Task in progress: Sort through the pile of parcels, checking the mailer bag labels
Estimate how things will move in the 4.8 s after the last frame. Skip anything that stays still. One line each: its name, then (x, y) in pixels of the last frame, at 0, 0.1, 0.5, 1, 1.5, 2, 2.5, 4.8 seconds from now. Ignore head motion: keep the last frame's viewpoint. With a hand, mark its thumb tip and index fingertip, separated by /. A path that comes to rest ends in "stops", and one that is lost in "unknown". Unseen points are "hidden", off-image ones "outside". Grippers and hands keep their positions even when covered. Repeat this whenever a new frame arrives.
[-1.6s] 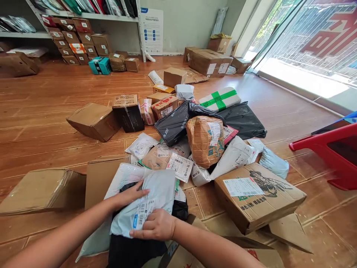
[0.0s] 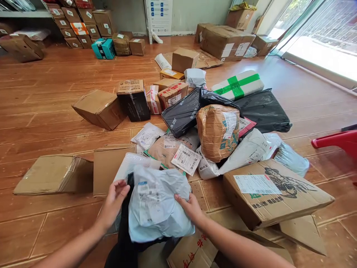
large pinkish-white bubble mailer: (127, 175) (127, 175) (127, 175) (127, 175) (123, 184) (120, 191) hidden (180, 213)
black plastic mailer bag: (126, 244) (126, 244) (126, 244) (157, 197) (142, 185) (145, 197) (121, 213) (172, 194)
pale blue-grey mailer bag: (158, 202) (159, 202) (149, 218) (157, 229) (146, 211) (173, 213) (154, 220) (151, 205)
white bubble mailer with label: (247, 150) (247, 150) (247, 150) (247, 150) (247, 150) (247, 150) (247, 150) (249, 160)
left hand: (128, 186)/(126, 179) (137, 195)/(132, 183) (140, 194)/(134, 180) (149, 219)/(149, 219) (113, 191)/(109, 187) (114, 203)/(118, 188) (138, 177)/(143, 190) (138, 212)/(143, 199)

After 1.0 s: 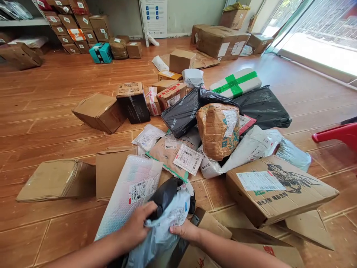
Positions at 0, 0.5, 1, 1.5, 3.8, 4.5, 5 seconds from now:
large pinkish-white bubble mailer: (129, 195) (127, 186) (123, 194) hidden (185, 214) stops
black plastic mailer bag: (162, 197) (145, 186) (149, 199) (125, 216) (175, 195) stops
pale blue-grey mailer bag: (162, 231) (150, 213) (177, 214) (159, 222) (155, 207) stops
white bubble mailer with label: (252, 147) (252, 147) (252, 147) (252, 147) (253, 157) (156, 202) (157, 199)
left hand: (154, 222)/(154, 222) (116, 194)/(112, 190) (118, 206)/(121, 192) (141, 179)/(146, 193) (142, 214)/(147, 202) (125, 206)/(133, 198) unknown
right hand: (171, 230)/(161, 216) (159, 220)/(163, 193) unknown

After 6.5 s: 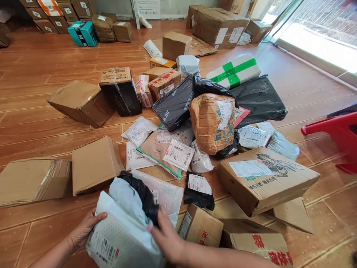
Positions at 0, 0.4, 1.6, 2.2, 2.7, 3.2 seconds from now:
large pinkish-white bubble mailer: (166, 198) (177, 202) (179, 206) (178, 204) (178, 202) hidden
black plastic mailer bag: (142, 194) (156, 184) (156, 182) (156, 182) (159, 184) hidden
pale blue-grey mailer bag: (127, 197) (139, 184) (141, 182) (141, 182) (142, 183) hidden
white bubble mailer with label: (123, 238) (137, 226) (137, 224) (138, 225) (137, 224) (142, 211)
left hand: (108, 211)/(108, 212) (120, 200)/(118, 203) (123, 195)/(119, 195) (123, 195)/(119, 194) (122, 195)/(119, 197) (104, 192)/(107, 190)
right hand: (149, 226)/(149, 207) (161, 243)/(163, 223) unknown

